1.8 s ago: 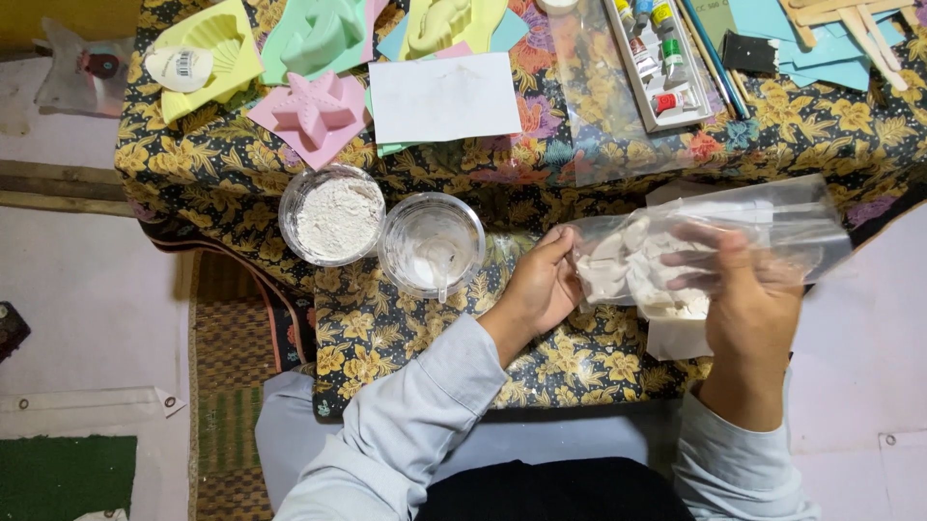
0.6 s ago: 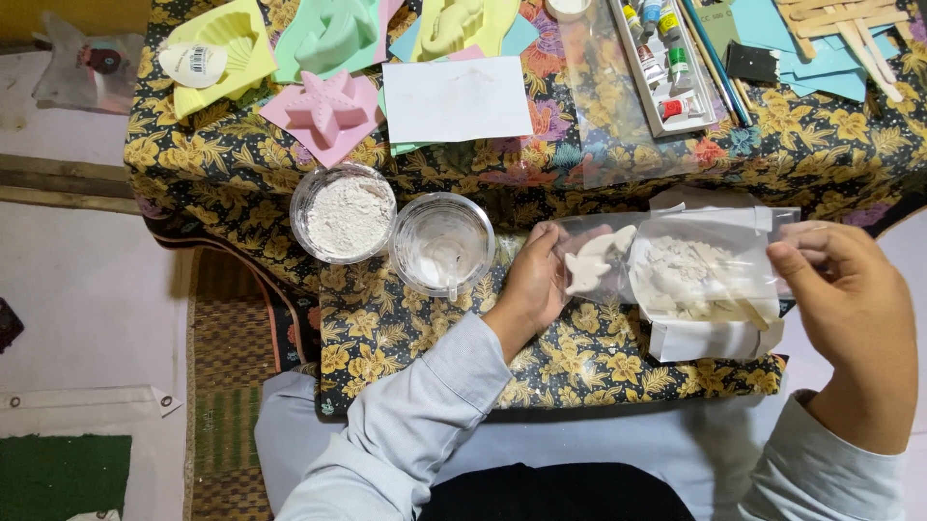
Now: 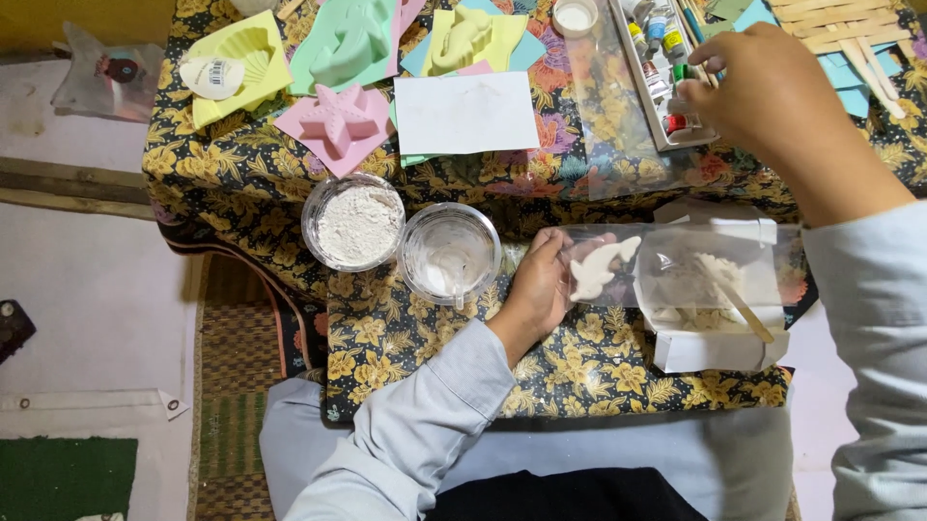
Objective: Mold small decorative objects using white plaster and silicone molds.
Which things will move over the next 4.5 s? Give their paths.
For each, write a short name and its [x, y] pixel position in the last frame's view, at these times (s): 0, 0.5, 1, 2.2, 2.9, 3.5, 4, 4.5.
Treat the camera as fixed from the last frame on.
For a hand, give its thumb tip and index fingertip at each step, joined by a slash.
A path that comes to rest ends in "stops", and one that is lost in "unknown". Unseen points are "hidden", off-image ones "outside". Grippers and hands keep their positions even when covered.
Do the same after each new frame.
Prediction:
green paint tube: [682, 75] [673, 75] [838, 204] [662, 273] [650, 255] [657, 232] [666, 231] [659, 246]
left hand: [563, 232]/[567, 244] [562, 230]/[568, 242] [559, 236]/[563, 244] [570, 238]/[573, 247] [581, 253]/[589, 263] [604, 260]/[622, 264] [632, 297]/[641, 258] [638, 307]/[642, 268]
right hand: [685, 80]/[697, 63] [686, 98]/[708, 81] [849, 216]/[829, 207] [694, 275]/[678, 276] [680, 256]/[657, 263] [711, 220]/[679, 226] [712, 232]/[678, 217] [690, 248]/[668, 241]

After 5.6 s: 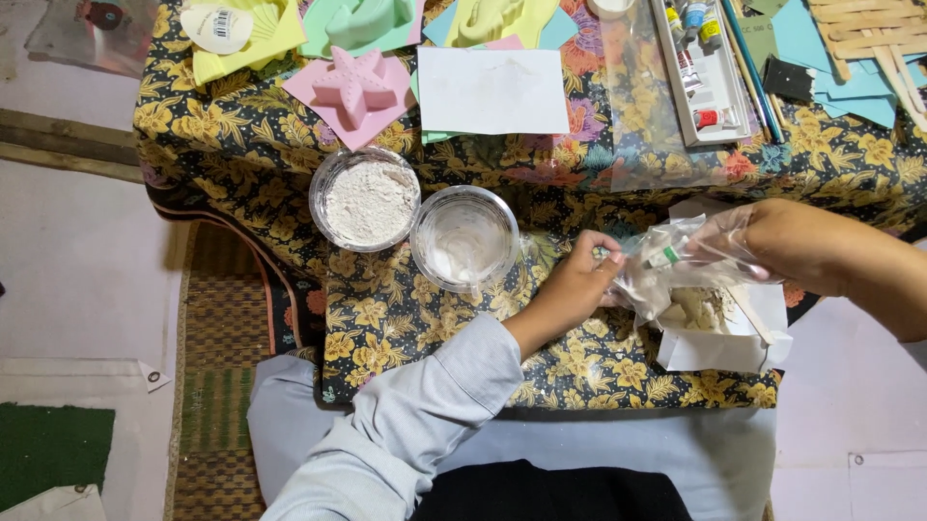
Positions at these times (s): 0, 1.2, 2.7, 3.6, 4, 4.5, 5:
clear plastic bag with white plaster figures: [681, 263] [707, 260] [667, 176] [652, 194] [689, 219] [702, 217] [707, 216]
green paint tube: [663, 256] [647, 277] [663, 262] [628, 267] [613, 269] [620, 259] [621, 257]
left hand: [621, 260]/[622, 253] [626, 250]/[631, 255] [631, 265]/[648, 240] [628, 261]/[617, 233] [622, 251]/[613, 219] [624, 280]/[626, 220] [626, 282]/[615, 213]
right hand: [694, 246]/[689, 262] [787, 211]/[755, 193] [697, 266]/[713, 224] [639, 279]/[655, 256] [635, 282]/[655, 246] [640, 291]/[679, 240] [642, 291]/[698, 249]

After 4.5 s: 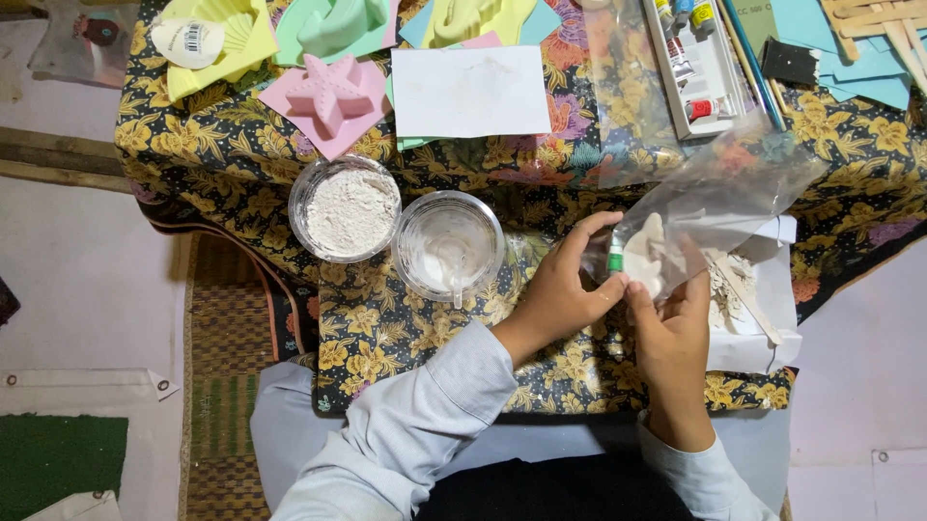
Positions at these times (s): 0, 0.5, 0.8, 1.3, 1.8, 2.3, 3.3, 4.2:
clear plastic bag with white plaster figures: [698, 210] [703, 209] [703, 212] [652, 233] [604, 239] [599, 246] [701, 217] [673, 209]
green paint tube: [616, 256] [617, 254] [622, 246] [640, 305] hidden hidden [637, 272] [622, 299]
left hand: [619, 278]/[619, 216] [621, 280]/[607, 210] [620, 267]/[608, 217] [624, 273]/[616, 249] [634, 293]/[612, 225] [624, 285]/[587, 229] [630, 282]/[607, 231] [628, 267]/[627, 252]
right hand: [637, 288]/[676, 235] [640, 287]/[697, 243] [645, 290]/[703, 247] [667, 293]/[731, 251] [664, 288]/[725, 242] [662, 283]/[706, 248] [640, 291]/[668, 248] [672, 294]/[711, 246]

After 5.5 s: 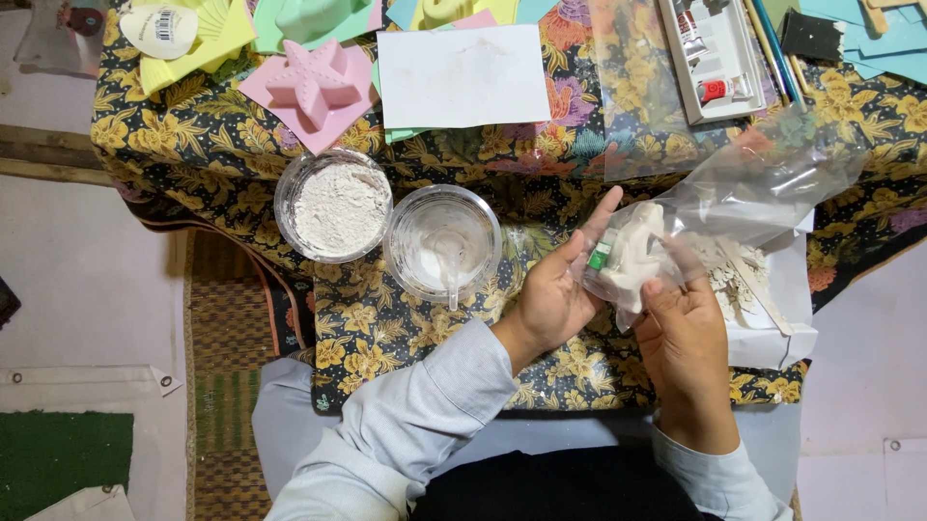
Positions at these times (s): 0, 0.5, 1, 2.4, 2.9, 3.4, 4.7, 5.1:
clear plastic bag with white plaster figures: [702, 210] [714, 227] [733, 250] [712, 202] [710, 197] [715, 214] [718, 231] [716, 232]
green paint tube: [601, 252] [595, 249] [612, 250] [587, 233] [580, 229] [578, 233] [589, 245] [585, 245]
pale wooden-handled paintbrush: [784, 41] [784, 41] [784, 41] outside [823, 89] [810, 161] [741, 208] [721, 221]
left hand: [579, 234]/[616, 192] [577, 222]/[613, 184] [606, 254]/[642, 190] [617, 260]/[642, 184] [614, 257]/[634, 177] [607, 268]/[642, 182] [613, 286]/[644, 211] [616, 288]/[666, 206]
right hand: [652, 283]/[663, 245] [708, 270]/[789, 237] [851, 272]/[834, 247] [890, 35]/[884, 25] unknown

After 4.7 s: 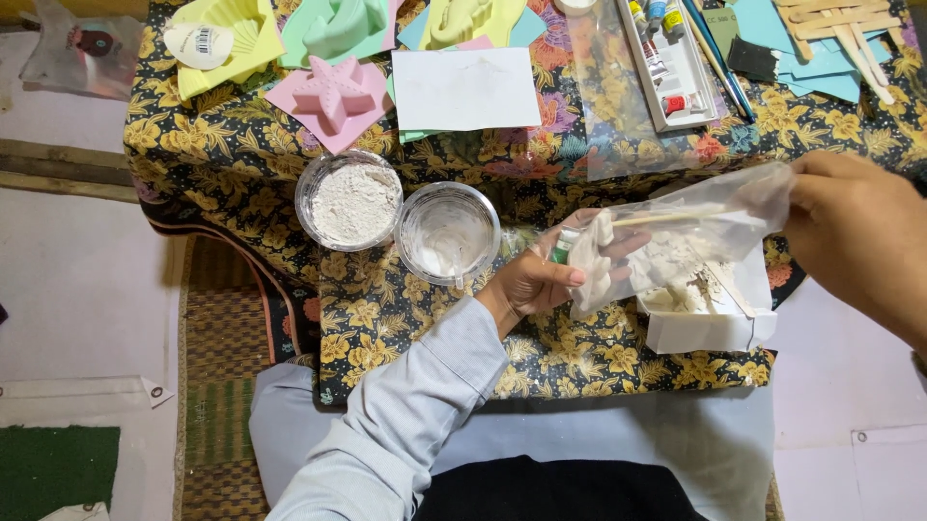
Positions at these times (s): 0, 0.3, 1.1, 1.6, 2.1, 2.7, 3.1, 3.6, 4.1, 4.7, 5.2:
clear plastic bag with white plaster figures: [674, 234] [671, 235] [678, 254] [673, 242] [661, 236] [643, 253] [627, 260] [609, 268] [592, 268] [587, 253] [591, 248]
green paint tube: [562, 247] [559, 249] [555, 261] [552, 258] [544, 253] hidden hidden hidden hidden hidden hidden
pale wooden-handled paintbrush: [692, 216] [674, 225] [698, 247] [690, 231] [665, 231] [648, 247] [634, 252] [623, 258] [597, 257] [594, 253] [606, 248]
left hand: [584, 283]/[609, 216] [587, 285]/[629, 214] [568, 300]/[629, 239] [568, 295]/[619, 229] [562, 289]/[607, 221] [586, 281]/[595, 233] [605, 261]/[601, 231] [608, 255]/[598, 249] [559, 278]/[549, 239] [550, 251]/[553, 244] [552, 241]/[531, 234]
right hand: [784, 201]/[760, 193] [756, 221]/[711, 214] [833, 283]/[821, 244] [813, 224]/[807, 221] [744, 241]/[741, 218] [723, 251]/[702, 238] [695, 259]/[676, 239] [638, 287]/[676, 215] [643, 252]/[646, 242] [654, 242]/[679, 210] [649, 248]/[668, 231]

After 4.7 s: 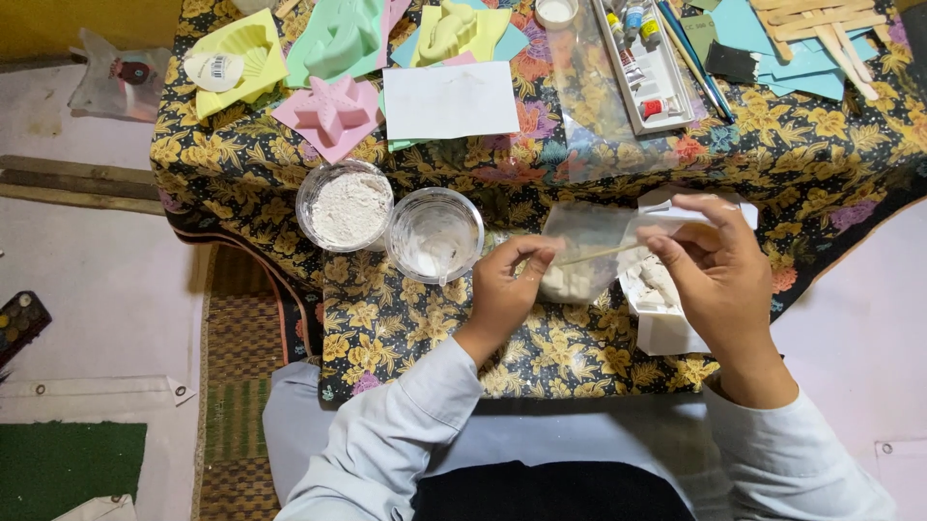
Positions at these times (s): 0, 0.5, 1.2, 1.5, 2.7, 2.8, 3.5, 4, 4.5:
clear plastic bag with white plaster figures: [587, 255] [591, 250] [594, 255] [596, 252] [622, 280] [631, 277] [618, 259] [613, 267] [588, 282]
pale wooden-handled paintbrush: [594, 255] [606, 250] [594, 261] [600, 266] [639, 274] [645, 273] [611, 256] [609, 268] [595, 278]
left hand: [551, 254]/[555, 247] [553, 244]/[533, 238] [555, 256]/[565, 251] [550, 260]/[556, 248] [634, 292]/[634, 265] [639, 283]/[642, 266] [614, 259]/[623, 249] [613, 271]/[614, 268] [587, 250]/[607, 221]
right hand: [651, 242]/[674, 211] [648, 249]/[665, 232] [640, 258]/[638, 251] [656, 261]/[657, 251] [659, 270]/[678, 259] [668, 267]/[684, 257] [640, 263]/[659, 242] [627, 270]/[633, 265] [636, 280]/[646, 269]

